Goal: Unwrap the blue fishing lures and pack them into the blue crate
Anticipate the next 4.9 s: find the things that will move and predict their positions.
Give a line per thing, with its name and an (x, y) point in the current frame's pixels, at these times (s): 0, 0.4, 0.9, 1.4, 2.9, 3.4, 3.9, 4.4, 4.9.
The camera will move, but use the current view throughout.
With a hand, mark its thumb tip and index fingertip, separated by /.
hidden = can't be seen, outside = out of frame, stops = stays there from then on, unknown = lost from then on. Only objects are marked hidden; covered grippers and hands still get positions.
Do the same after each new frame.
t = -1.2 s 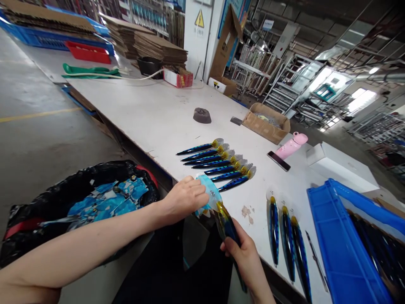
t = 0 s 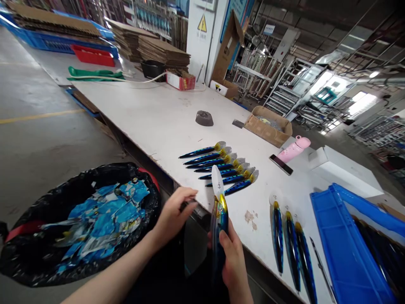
blue fishing lure: (220, 224) (218, 233) (217, 248) (221, 229) (263, 216) (263, 214) (269, 232) stops
blue fishing lure: (239, 186) (239, 186) (239, 186) (239, 186) (239, 186) (239, 186) (247, 208) (227, 228) (222, 236)
blue protective film scrap: hidden hidden hidden hidden hidden hidden (267, 192) (239, 200) (209, 210)
left hand: (192, 201)/(195, 193) (210, 205)/(210, 209) (210, 216)/(206, 223) (203, 207)/(203, 211) unknown
right hand: (221, 230)/(221, 215) (220, 233)/(212, 228) (224, 240)/(205, 247) (224, 237)/(218, 224) (259, 225)/(266, 215) (262, 224)/(270, 215) (243, 211)/(241, 202) (225, 243)/(227, 217) (222, 252)/(224, 225)

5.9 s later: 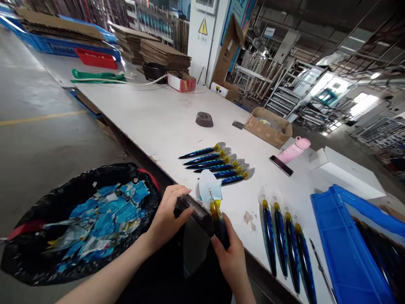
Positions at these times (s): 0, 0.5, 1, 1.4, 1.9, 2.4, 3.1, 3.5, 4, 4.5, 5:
blue fishing lure: (218, 223) (216, 230) (217, 235) (227, 245) (234, 233) (221, 235) (219, 247) (219, 229) (219, 231) (221, 235) (221, 241)
blue protective film scrap: (209, 187) (219, 198) (198, 220) (204, 227) (200, 219) (199, 232) (196, 245) (190, 245) (190, 248) stops
left hand: (191, 204)/(193, 194) (207, 206)/(204, 211) (195, 208)/(208, 205) (203, 224)/(199, 229) (199, 198)/(198, 204) (214, 210)/(214, 206) (211, 220)/(207, 226) (203, 211)/(207, 206) (213, 213)/(213, 219) (213, 211)/(212, 220) (214, 214)/(209, 221)
right hand: (215, 235)/(221, 215) (217, 237)/(219, 218) (221, 250)/(216, 220) (231, 253)/(212, 234) (233, 260)/(226, 232) (221, 238)/(215, 238) (228, 243)/(205, 251) (219, 244)/(214, 227) (217, 247)/(220, 222) (224, 244)/(218, 225) (230, 245)/(217, 235)

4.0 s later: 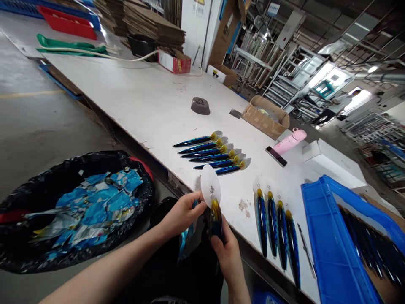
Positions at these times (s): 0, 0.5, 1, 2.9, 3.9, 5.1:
blue fishing lure: (215, 220) (217, 223) (216, 229) (249, 213) stops
blue fishing lure: (227, 170) (227, 170) (227, 170) (225, 172) (196, 228) (223, 235)
blue protective film scrap: (186, 236) (188, 238) (188, 238) (119, 206) hidden hidden
blue protective film scrap: hidden hidden hidden hidden (171, 201) (197, 207)
left hand: (209, 202)/(209, 208) (210, 201)/(208, 209) (211, 204)/(205, 210) (127, 206)/(129, 208) (184, 220)/(197, 212) (196, 213)/(180, 225)
right hand: (213, 235)/(216, 211) (220, 232)/(213, 213) (226, 232)/(213, 223) (233, 163)/(237, 161) (201, 239)/(199, 219) (234, 232)/(213, 223)

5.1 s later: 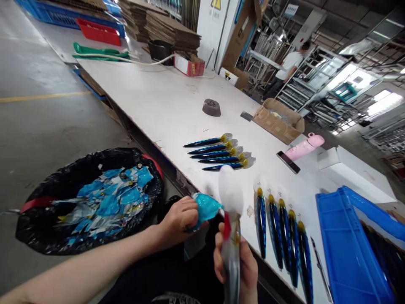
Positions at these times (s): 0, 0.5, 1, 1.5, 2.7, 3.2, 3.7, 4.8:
blue fishing lure: (231, 241) (211, 219) (216, 222) (226, 233) (250, 206) hidden hidden hidden
blue protective film scrap: (205, 209) (209, 201) (198, 204) (186, 234) (111, 189) hidden hidden hidden
bin with black trash bag: (92, 200) (92, 200) (92, 200) (92, 200) (92, 200) (92, 200) (94, 196) (102, 197)
left hand: (204, 215)/(188, 226) (206, 207)/(202, 198) (196, 200)/(202, 192) (207, 215)/(199, 222) (120, 191)/(126, 191) (141, 201)/(141, 208) (145, 174)/(142, 172) (124, 184)/(125, 177)
right hand: (242, 239)/(221, 227) (211, 223)/(213, 206) (216, 228)/(209, 209) (220, 235)/(205, 225) (245, 199)/(258, 190) unknown

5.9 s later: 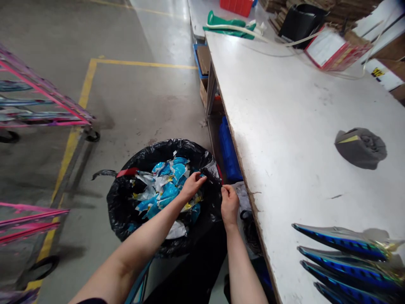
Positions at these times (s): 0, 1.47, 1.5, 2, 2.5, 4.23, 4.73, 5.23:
bin with black trash bag: (165, 198) (167, 196) (167, 196) (171, 195) (171, 195) (183, 189) (172, 193) (170, 196)
left hand: (205, 177)/(203, 174) (214, 187)/(213, 188) (216, 187)/(216, 188) (179, 183)/(183, 178) (193, 172)/(196, 175) (219, 137)/(215, 145) (192, 136)/(191, 137) (154, 145)/(149, 141)
right hand: (224, 187)/(222, 187) (230, 188)/(226, 188) (229, 188)/(226, 188) (237, 188)/(235, 185) (224, 200)/(225, 197) (238, 207)/(237, 204) unknown

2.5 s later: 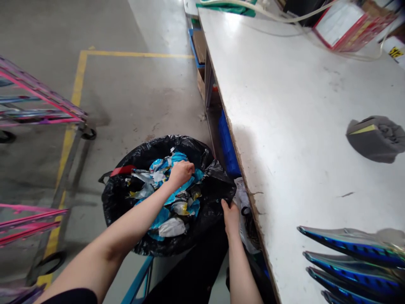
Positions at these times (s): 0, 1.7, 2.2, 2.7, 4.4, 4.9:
blue fishing lure: (335, 299) hidden hidden hidden outside outside
bin with black trash bag: (166, 195) (176, 190) (168, 193) (167, 195) hidden hidden
left hand: (190, 170)/(194, 172) (216, 132)/(213, 141) (189, 131)/(188, 133) (148, 142)/(144, 137) outside unknown
right hand: (224, 199)/(225, 195) (238, 207)/(236, 204) unknown

